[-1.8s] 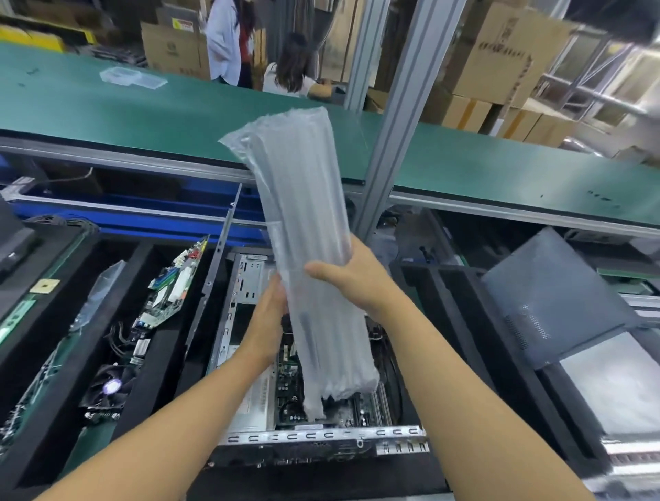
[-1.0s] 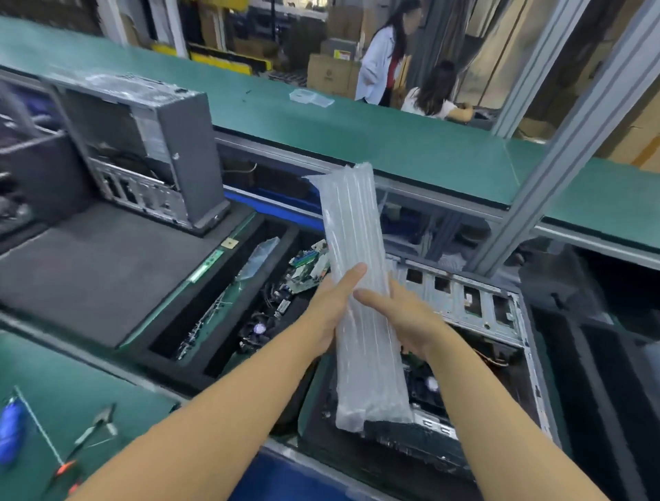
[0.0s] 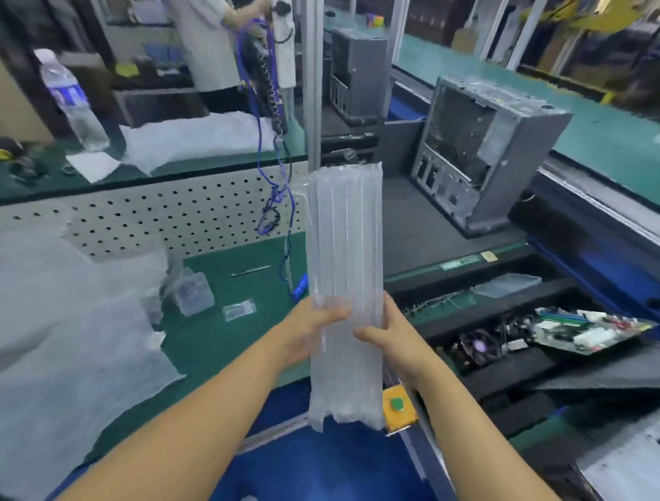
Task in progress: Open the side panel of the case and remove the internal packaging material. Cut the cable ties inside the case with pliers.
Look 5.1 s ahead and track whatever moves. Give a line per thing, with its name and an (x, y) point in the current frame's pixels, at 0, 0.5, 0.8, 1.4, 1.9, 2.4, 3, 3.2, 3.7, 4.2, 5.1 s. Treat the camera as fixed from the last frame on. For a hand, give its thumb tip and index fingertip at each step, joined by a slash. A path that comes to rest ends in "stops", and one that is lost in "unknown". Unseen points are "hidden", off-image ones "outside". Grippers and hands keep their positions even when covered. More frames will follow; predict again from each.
translucent air-column packaging cushion: (345, 297) (181, 326) (126, 344) (121, 356) (182, 339) stops
left hand: (352, 310)/(357, 298) (172, 330)/(182, 323) (119, 332)/(141, 331) (186, 333)/(199, 348) (348, 328)/(358, 335) (636, 450)/(645, 465) outside outside outside outside (357, 335)/(346, 324)
right hand: (351, 332)/(352, 292) (190, 322)/(192, 284) (158, 346)/(147, 301) (196, 344)/(186, 320) (356, 339)/(352, 320) outside/(656, 460) outside outside outside outside (387, 354)/(378, 347)

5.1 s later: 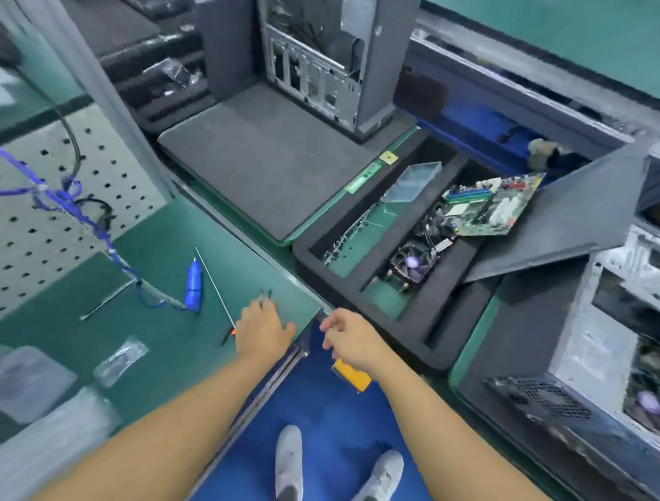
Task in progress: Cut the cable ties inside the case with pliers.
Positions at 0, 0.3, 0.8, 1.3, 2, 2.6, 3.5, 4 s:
gray-handled cutting pliers: (265, 297) (265, 297) (265, 297) (249, 275) (516, 279) outside outside outside
left hand: (292, 321)/(274, 312) (288, 334)/(235, 310) (270, 329)/(234, 322) (265, 277)/(256, 278) (519, 315)/(526, 278) outside outside outside
right hand: (336, 336)/(323, 334) (315, 350)/(302, 350) (306, 347)/(294, 346) (301, 340)/(290, 337) (487, 315)/(524, 273) outside outside outside

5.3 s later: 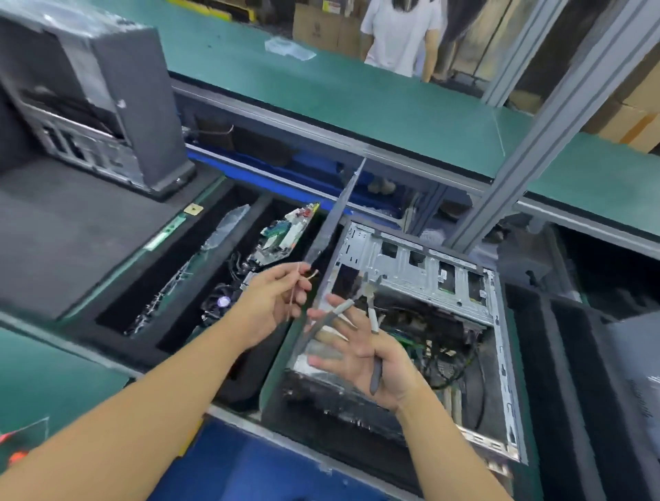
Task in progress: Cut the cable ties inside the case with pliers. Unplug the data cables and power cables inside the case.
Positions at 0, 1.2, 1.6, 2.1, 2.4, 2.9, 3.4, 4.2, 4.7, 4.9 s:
gray-handled cutting pliers: (359, 308) outside outside outside outside hidden hidden hidden hidden hidden
thin white cable tie: (311, 275) (61, 421) (69, 415) (69, 415) (69, 415) hidden hidden hidden hidden hidden
left hand: (299, 275)/(310, 271) outside/(14, 424) outside outside (0, 410)/(14, 413) (241, 306)/(249, 315) (391, 310)/(404, 319) (435, 330)/(451, 300) (438, 335)/(453, 299) (441, 337)/(454, 299)
right hand: (341, 343)/(324, 302) (3, 423)/(5, 421) outside (22, 455)/(19, 454) (82, 399)/(73, 409) (273, 309)/(256, 337) (430, 326)/(425, 329) (468, 331)/(453, 335) (461, 338)/(453, 352) (458, 337)/(464, 339)

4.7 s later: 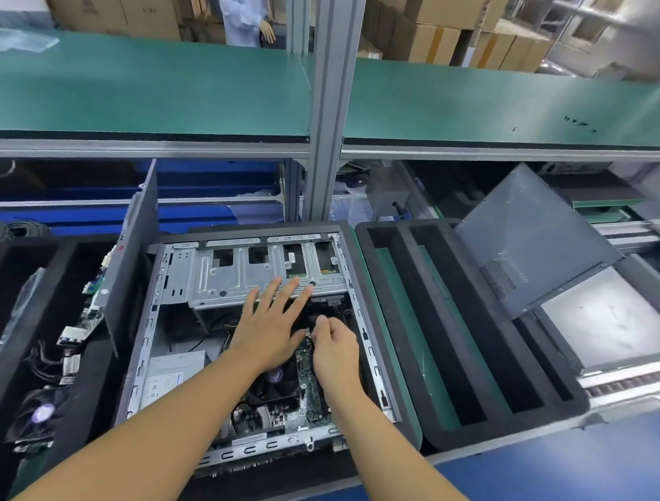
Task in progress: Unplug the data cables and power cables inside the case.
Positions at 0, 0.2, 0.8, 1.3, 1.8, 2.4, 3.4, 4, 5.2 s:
black SATA power cable: hidden (327, 319) (336, 310) (342, 309) (320, 320) (279, 342) (284, 322) (294, 315) (317, 313)
left hand: (306, 324)/(305, 282) (309, 325)/(306, 282) (306, 295)/(311, 282) (314, 304)/(325, 273) (312, 301)/(323, 276) (281, 334)/(293, 334) (270, 345)/(295, 345) (275, 342)/(292, 338) (287, 297)/(275, 264)
right hand: (322, 321)/(316, 342) (318, 322)/(326, 320) (331, 303)/(334, 312) (335, 296)/(345, 304) (311, 310)/(304, 326) (264, 344)/(278, 348) (332, 340)/(323, 321) (316, 331)/(321, 337) (322, 331)/(323, 327)

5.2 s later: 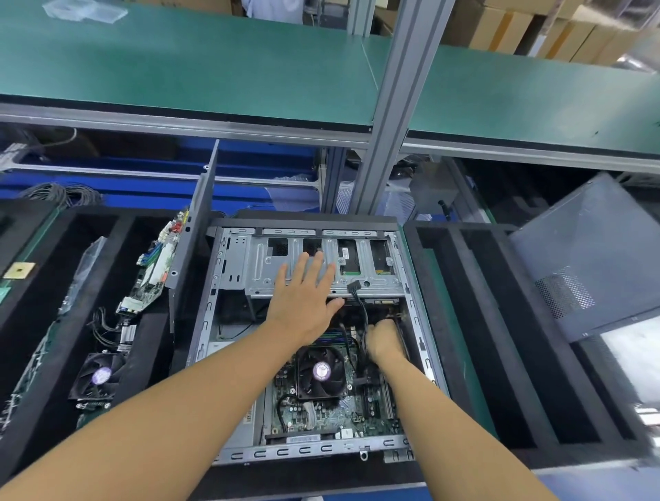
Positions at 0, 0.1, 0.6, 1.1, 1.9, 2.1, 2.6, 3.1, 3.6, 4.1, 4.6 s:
black SATA data cable with white label: (377, 356) (375, 352) (372, 356) (374, 363) (495, 297) (515, 311) (533, 338) (531, 340) (508, 332) stops
black SATA power cable: (364, 314) (364, 314) (364, 314) (364, 314) (364, 314) (378, 286) (382, 306) stops
left hand: (341, 295)/(330, 259) (339, 294)/(331, 259) (339, 295)/(332, 259) (339, 303)/(332, 264) (426, 336)/(398, 341) (412, 313)/(389, 316) (479, 332)/(478, 333) (497, 345)/(502, 351) (492, 330)/(498, 337) (380, 319)/(381, 329) (350, 350)/(333, 335)
right hand: (370, 332)/(369, 327) (370, 320)/(366, 330) (376, 340)/(372, 348) (373, 324)/(378, 344) (518, 278)/(510, 301) (533, 313)/(512, 303) (558, 344)/(540, 339) (551, 346)/(540, 337) (548, 358)/(536, 345) (454, 316)/(442, 315) (365, 356)/(351, 329)

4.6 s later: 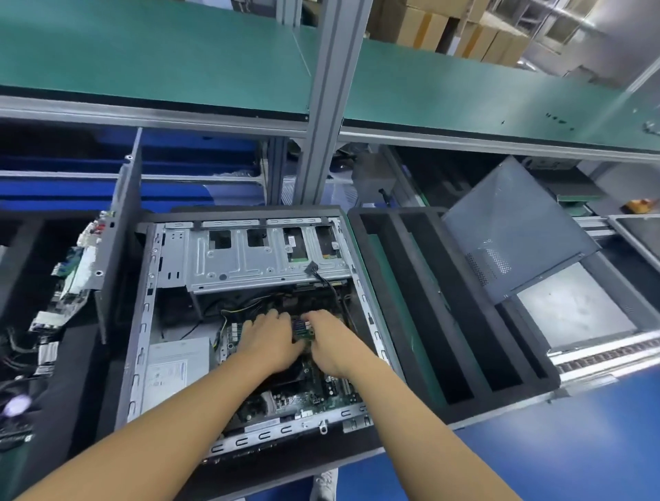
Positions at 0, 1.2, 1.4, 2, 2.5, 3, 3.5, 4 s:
black SATA power cable: (334, 294) (305, 321) (302, 346) (288, 335) (280, 318) (293, 315) stops
left hand: (304, 335)/(286, 323) (280, 332)/(281, 327) (288, 325)/(281, 339) (267, 325)/(272, 314) (255, 310)/(260, 317) (275, 307)/(265, 297) (272, 309)/(269, 299) (279, 309)/(274, 295)
right hand: (319, 338)/(303, 314) (305, 308)/(301, 315) (311, 329)/(313, 339) (276, 305)/(272, 317) (267, 309)/(265, 314) (294, 305)/(294, 316) stops

